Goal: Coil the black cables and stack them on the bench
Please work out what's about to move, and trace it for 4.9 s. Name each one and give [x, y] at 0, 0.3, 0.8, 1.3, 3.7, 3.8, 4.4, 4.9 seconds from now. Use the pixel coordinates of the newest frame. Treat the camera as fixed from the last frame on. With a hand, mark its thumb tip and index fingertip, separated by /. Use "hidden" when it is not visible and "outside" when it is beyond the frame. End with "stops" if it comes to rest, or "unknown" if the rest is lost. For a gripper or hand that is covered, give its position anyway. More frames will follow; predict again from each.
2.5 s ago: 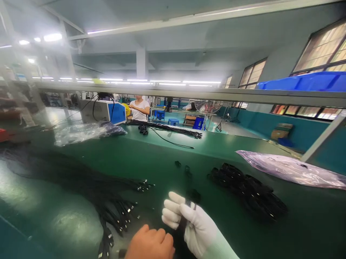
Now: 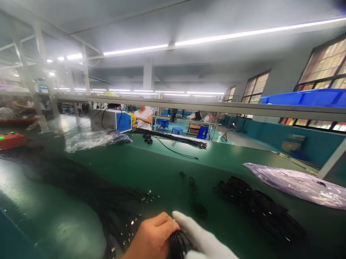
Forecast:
black cable: [180, 245] [177, 241] [179, 241] [174, 244] [183, 229] [182, 230] [199, 229] [183, 227]
left hand: [166, 233]/[181, 236] [166, 233]/[180, 238] [168, 230]/[172, 224] [166, 231]/[170, 235] outside/[190, 226] outside/[190, 230] [174, 229]/[178, 235] [175, 218]/[186, 213]

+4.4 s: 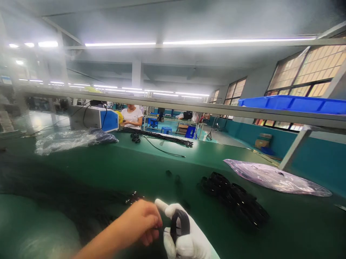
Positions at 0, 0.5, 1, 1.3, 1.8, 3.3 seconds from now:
black cable: [181, 226] [166, 226] [166, 238] [171, 220] [162, 230] [158, 229]
left hand: [158, 229]/[162, 234] [159, 218]/[169, 211] [161, 211]/[160, 213] [162, 233]/[163, 209] [151, 219]/[165, 215] [149, 219]/[161, 217]
right hand: [174, 249]/[168, 218] [174, 211]/[159, 220] [164, 228]/[166, 200] [173, 214]/[176, 189] [158, 253]/[154, 217] [159, 237]/[150, 214]

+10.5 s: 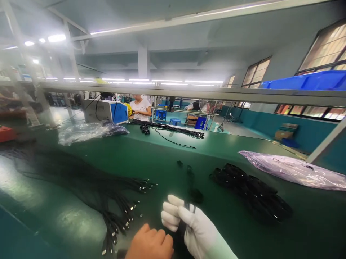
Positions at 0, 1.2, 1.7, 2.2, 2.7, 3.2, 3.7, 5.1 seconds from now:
black cable: [183, 227] [177, 240] [186, 244] [180, 232] [176, 228] [173, 226] [175, 228] [197, 207]

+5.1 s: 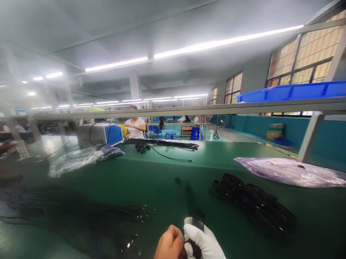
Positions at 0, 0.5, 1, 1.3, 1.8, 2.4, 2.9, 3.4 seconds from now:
black cable: [197, 230] [197, 238] [181, 254] [187, 245] [192, 244] [181, 241] [179, 238] [173, 245]
left hand: [188, 232]/[180, 240] outside outside/[183, 243] [168, 257]/outside [176, 238]/[186, 217] [173, 229]/[180, 219] [169, 222]/[170, 225] [163, 240]/[171, 225]

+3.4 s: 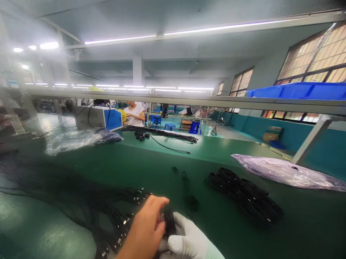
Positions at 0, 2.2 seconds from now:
left hand: [159, 220]/[168, 208] [116, 172]/[121, 173]
right hand: [172, 242]/[163, 223] [167, 183]/[138, 216]

